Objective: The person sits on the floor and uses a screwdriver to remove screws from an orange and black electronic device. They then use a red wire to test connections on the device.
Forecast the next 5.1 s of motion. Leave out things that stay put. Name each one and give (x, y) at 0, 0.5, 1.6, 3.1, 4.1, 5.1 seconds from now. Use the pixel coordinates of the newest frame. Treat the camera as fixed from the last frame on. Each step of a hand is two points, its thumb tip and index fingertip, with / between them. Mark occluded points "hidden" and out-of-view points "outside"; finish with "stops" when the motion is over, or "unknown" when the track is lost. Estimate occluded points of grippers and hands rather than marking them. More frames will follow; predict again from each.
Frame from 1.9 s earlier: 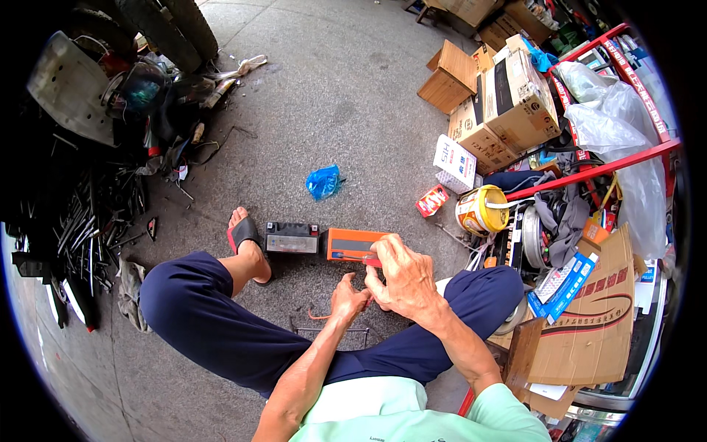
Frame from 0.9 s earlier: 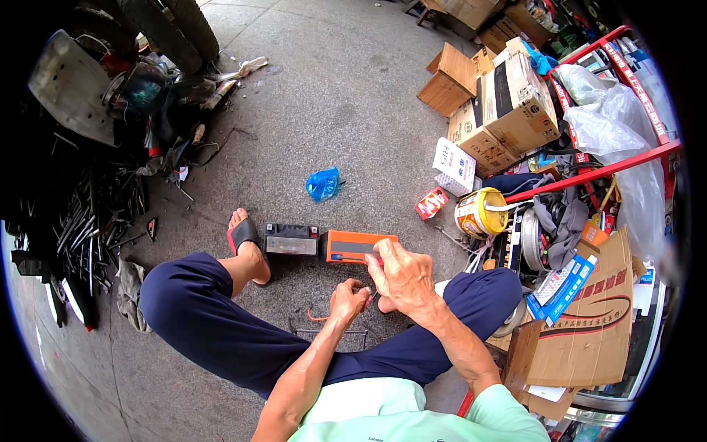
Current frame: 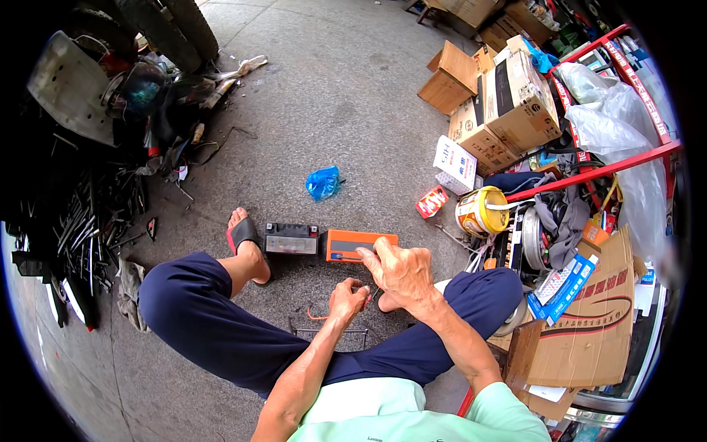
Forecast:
left hand: (366, 288)/(360, 286) (366, 288)/(360, 285) (362, 285)/(347, 273) (365, 286)/(334, 261) (379, 308)/(370, 304) (378, 305)/(367, 305)

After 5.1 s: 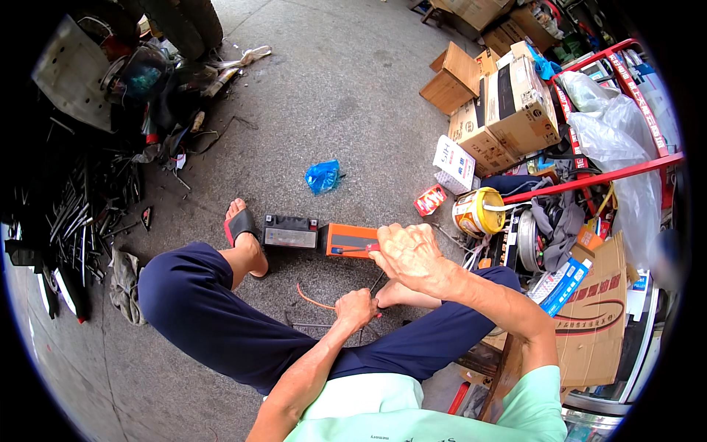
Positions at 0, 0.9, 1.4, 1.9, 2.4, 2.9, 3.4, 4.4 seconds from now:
red-handled screwdriver: (367, 250) (350, 252) (365, 253) (359, 252) (429, 241) (429, 265) stops
red wire: (327, 307) (327, 305) (327, 305) (327, 306) (328, 305) (341, 291) (342, 292) (324, 309)
left hand: (376, 301)/(364, 301) (376, 297)/(363, 290) (376, 297)/(363, 285) (373, 298)/(361, 287) (372, 294)/(360, 269) (381, 288)/(374, 252) (382, 288)/(377, 253) (368, 303)/(358, 305)
right hand: (377, 259)/(387, 242) (376, 274)/(372, 258) (391, 272)/(388, 252) (387, 271)/(380, 251) (439, 257)/(448, 247) (437, 273)/(445, 269) (437, 276)/(444, 269) (427, 268)/(438, 266)

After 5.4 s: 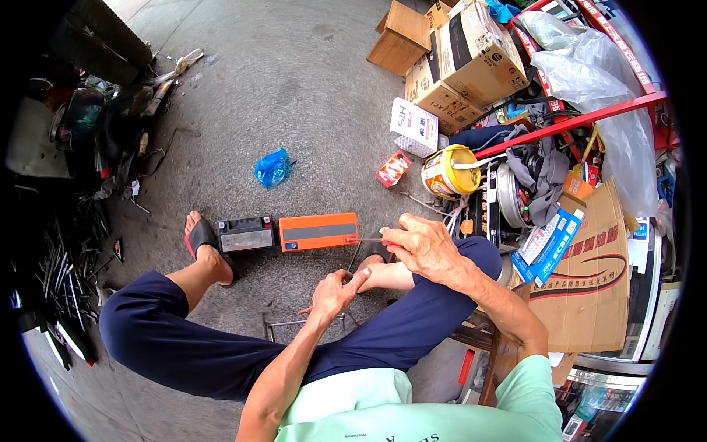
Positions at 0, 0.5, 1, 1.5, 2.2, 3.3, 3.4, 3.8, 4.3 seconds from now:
red wire: (307, 311) (306, 291) (357, 247) stops
left hand: (362, 271)/(349, 281) (344, 291)/(321, 298) (340, 256)/(334, 249) (335, 277)/(331, 278) (350, 245)/(343, 241) (346, 242)/(344, 240) (345, 241)/(343, 241) (334, 271)/(332, 272) (328, 271)/(326, 272)
right hand: (390, 245)/(395, 235) (388, 236)/(396, 229) (383, 242)/(391, 222) (376, 242)/(386, 224) (373, 250)/(381, 231) (372, 246)/(381, 230) (376, 244)/(385, 227) (382, 247)/(391, 232) (382, 237)/(391, 227)

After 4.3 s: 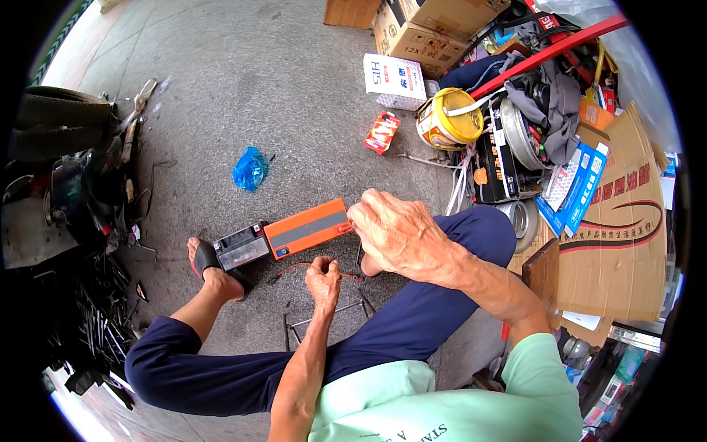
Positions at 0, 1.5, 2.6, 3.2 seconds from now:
red-handled screwdriver: hidden (352, 225) (369, 251) (313, 329)
left hand: (333, 262)/(333, 263) (340, 226)/(347, 228) (296, 247)/(305, 244) (239, 346)/(220, 315)
right hand: (359, 234)/(366, 222) (360, 236)/(368, 216) (403, 261)/(406, 246) (368, 337)/(352, 327)

